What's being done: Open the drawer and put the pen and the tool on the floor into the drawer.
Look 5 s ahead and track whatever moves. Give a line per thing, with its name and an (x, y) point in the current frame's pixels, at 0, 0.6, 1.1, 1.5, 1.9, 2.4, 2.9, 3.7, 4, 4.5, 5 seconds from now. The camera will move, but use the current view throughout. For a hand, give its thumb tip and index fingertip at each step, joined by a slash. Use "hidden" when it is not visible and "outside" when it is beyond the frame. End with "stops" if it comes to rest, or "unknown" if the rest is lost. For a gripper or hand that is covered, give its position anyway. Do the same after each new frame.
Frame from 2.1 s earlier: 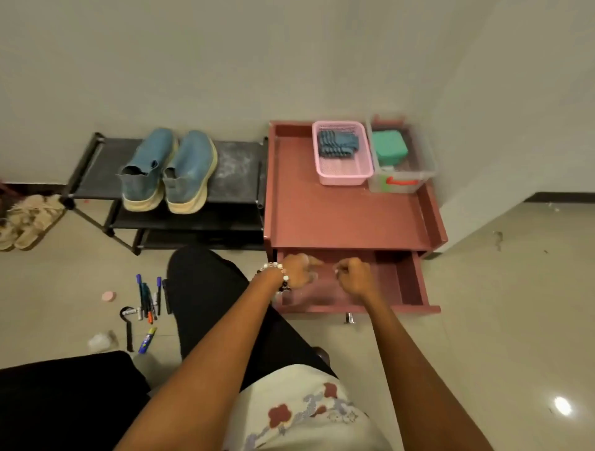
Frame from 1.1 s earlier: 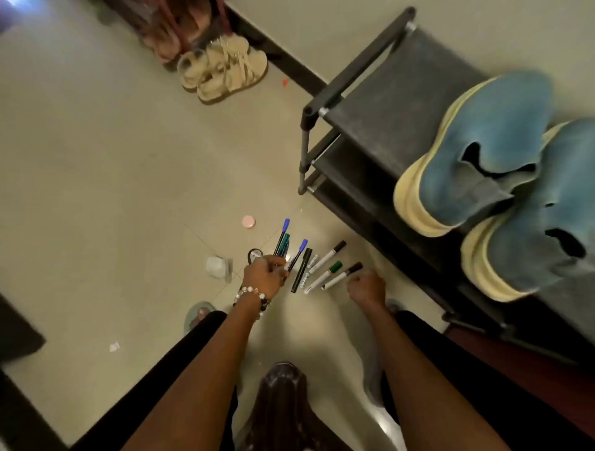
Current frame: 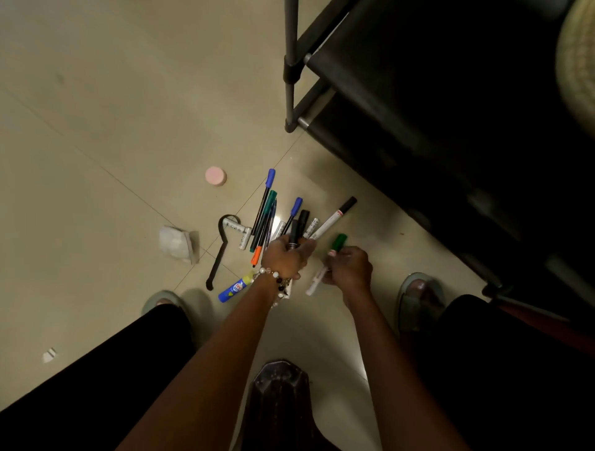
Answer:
white marker with green cap: (326, 264) (270, 261) (243, 273) (249, 276) (287, 302) hidden outside outside outside outside outside
white marker with black cap: (293, 256) (275, 251) (283, 257) (291, 265) (303, 275) hidden outside outside outside outside outside
white marker with black cap and red label: (334, 219) (336, 230) (255, 261) (257, 262) (311, 280) hidden outside outside outside outside outside
black marker: (301, 228) (301, 228) (297, 239) (296, 236) (376, 251) hidden outside outside stops
left hand: (314, 239)/(311, 247) (291, 242)/(289, 251) (264, 245)/(267, 252) (260, 249)/(264, 257) (323, 275)/(323, 260) unknown
right hand: (322, 257)/(331, 253) (331, 216)/(338, 228) (295, 233)/(306, 234) (290, 234)/(297, 245) (379, 264)/(379, 285) unknown

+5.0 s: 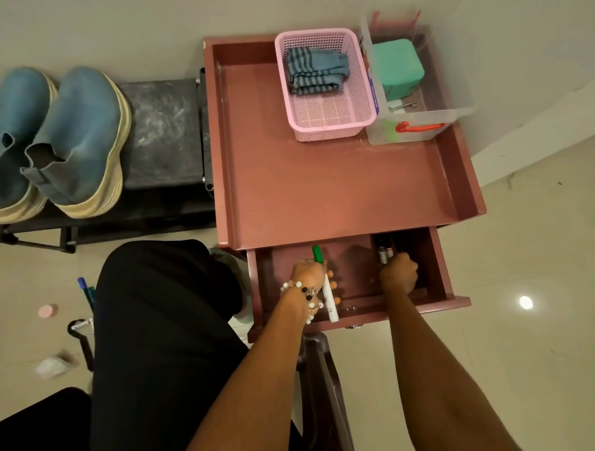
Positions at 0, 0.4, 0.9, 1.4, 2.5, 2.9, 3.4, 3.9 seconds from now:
white marker with green cap: (326, 284) (328, 283) (339, 274) (385, 256) (381, 261) (381, 261) hidden hidden
black pen with blue cap: (110, 299) (110, 299) (110, 299) (110, 299) (110, 299) (110, 299) (110, 299) (95, 304)
left hand: (325, 264)/(331, 265) (328, 266)/(326, 262) (324, 274)/(335, 263) (316, 264)/(319, 262) outside/(7, 225) outside (40, 341)/(43, 334) (68, 331)/(76, 330)
right hand: (388, 268)/(395, 266) (370, 263)/(370, 260) (337, 279)/(339, 273) (396, 266)/(400, 263) (127, 193)/(124, 220) outside (95, 308)/(101, 306) (91, 318)/(103, 317)

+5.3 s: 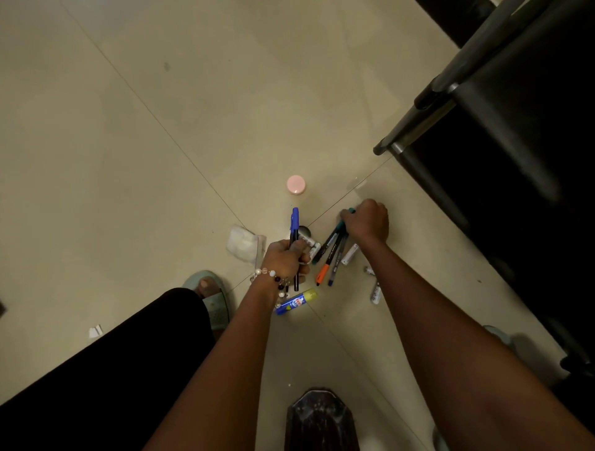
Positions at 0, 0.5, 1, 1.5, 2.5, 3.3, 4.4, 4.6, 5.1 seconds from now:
black pen with blue cap: (296, 247) (312, 230) (286, 244) (289, 253) hidden hidden outside outside outside
black pen with blue cap: (293, 240) (319, 228) (292, 241) (293, 246) outside hidden outside outside outside
teal pen: (335, 234) (324, 239) (297, 246) (300, 248) hidden hidden outside hidden outside
black pen with orange cap: (329, 259) (329, 259) (326, 253) (306, 264) hidden hidden outside hidden outside
slim blue ballpoint pen: (337, 260) (337, 260) (337, 260) (337, 260) hidden hidden outside outside outside
left hand: (300, 240)/(309, 250) (332, 237)/(322, 240) (296, 249)/(302, 253) (310, 241)/(311, 259) unknown
right hand: (340, 209)/(354, 213) (338, 204)/(344, 224) (321, 250)/(332, 258) (336, 269)/(345, 281) unknown

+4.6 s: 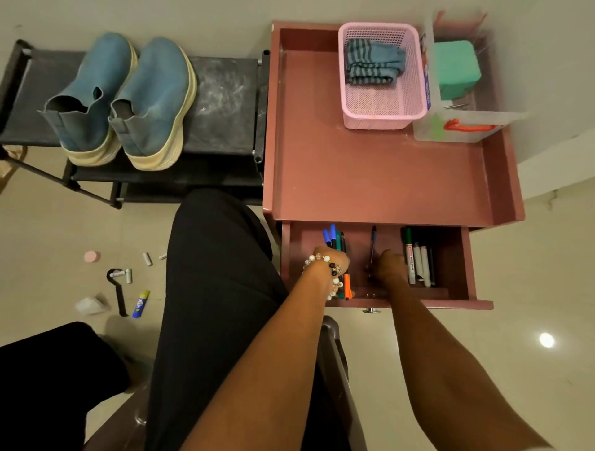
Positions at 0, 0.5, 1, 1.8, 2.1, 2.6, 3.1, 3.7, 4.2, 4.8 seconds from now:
black pen with blue cap: (331, 255) (332, 256) (331, 249) (329, 248) (337, 245) (331, 247) (343, 247) (338, 251) (352, 264) (384, 251)
black pen with blue cap: (335, 249) (336, 248) (336, 245) (331, 245) (339, 242) (337, 248) (346, 243) (384, 251) (381, 241) (381, 241)
teal pen: (340, 263) (340, 262) (340, 256) (335, 254) (342, 257) (387, 250) (388, 238) stops
black pen with orange cap: (346, 270) (347, 267) (346, 260) (391, 252) (394, 243) (394, 243) (394, 243) (394, 243) (394, 243) hidden
slim blue ballpoint pen: (373, 249) (386, 248) hidden hidden (398, 242) (398, 242) (398, 242) (398, 242) (398, 242) hidden
left hand: (347, 261)/(342, 263) (349, 259)/(343, 260) (346, 253)/(341, 256) (338, 251)/(333, 254) (344, 250)/(341, 252) (335, 245)/(333, 248) (349, 251)/(343, 253) (343, 248)/(341, 253) (355, 254)/(347, 255) (338, 244)/(341, 249)
right hand: (370, 265)/(380, 264) (394, 259)/(392, 257) (376, 252)/(378, 252) (402, 257)/(409, 258) (371, 255)/(371, 256) (389, 259)/(399, 258) (358, 258)/(357, 259) (385, 260)/(394, 259) (347, 272)/(348, 263) (385, 261)/(397, 259)

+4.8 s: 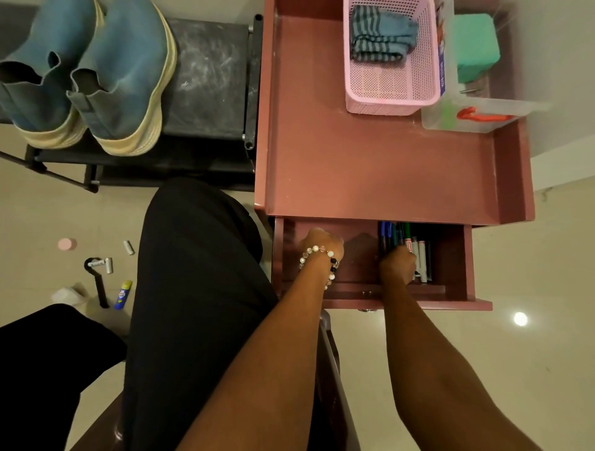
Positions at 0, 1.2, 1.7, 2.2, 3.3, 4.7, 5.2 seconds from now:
white battery: hidden (42, 287) (149, 250) (127, 273) (109, 281) (100, 297) (107, 301)
white battery: hidden (146, 243) (146, 243) (135, 246) (109, 281) (95, 295) (102, 298)
white battery: (128, 247) (128, 247) (128, 247) (128, 247) (105, 280) (100, 295) (107, 298)
white battery: (109, 265) (109, 265) (109, 265) (109, 265) (109, 265) (102, 294) (108, 297)
white battery: (97, 262) (97, 262) (97, 262) (97, 262) (97, 262) (112, 270) (143, 284)
left hand: (336, 241)/(338, 246) outside (101, 280)/(100, 279) (115, 259)/(122, 260) (77, 270)/(101, 271) (70, 289)/(84, 289) (80, 292)/(89, 292)
right hand: (383, 258)/(396, 255) (37, 248)/(32, 256) (142, 257)/(152, 251) (133, 244)/(140, 240) (89, 278)/(95, 274) (108, 265)/(109, 263) (143, 284)/(138, 277)

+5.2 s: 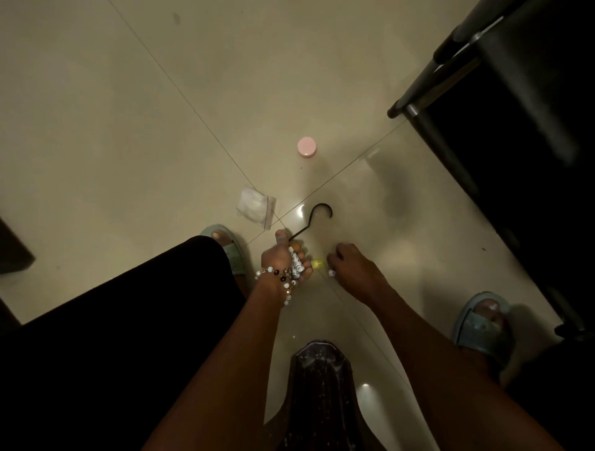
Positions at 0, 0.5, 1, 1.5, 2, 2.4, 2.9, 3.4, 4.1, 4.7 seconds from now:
white battery: (297, 268) (319, 283) hidden hidden outside hidden hidden hidden hidden hidden
white battery: (299, 265) (322, 282) hidden hidden outside hidden hidden hidden hidden hidden
white battery: (296, 259) (318, 273) hidden outside outside hidden hidden hidden hidden hidden
white battery: (293, 253) (315, 268) hidden hidden outside hidden hidden hidden hidden hidden
white battery: (332, 272) (364, 276) hidden hidden hidden hidden hidden hidden hidden hidden
left hand: (282, 228)/(297, 247) (306, 238)/(330, 263) unknown
right hand: (334, 274)/(336, 261) (363, 275)/(360, 265) unknown

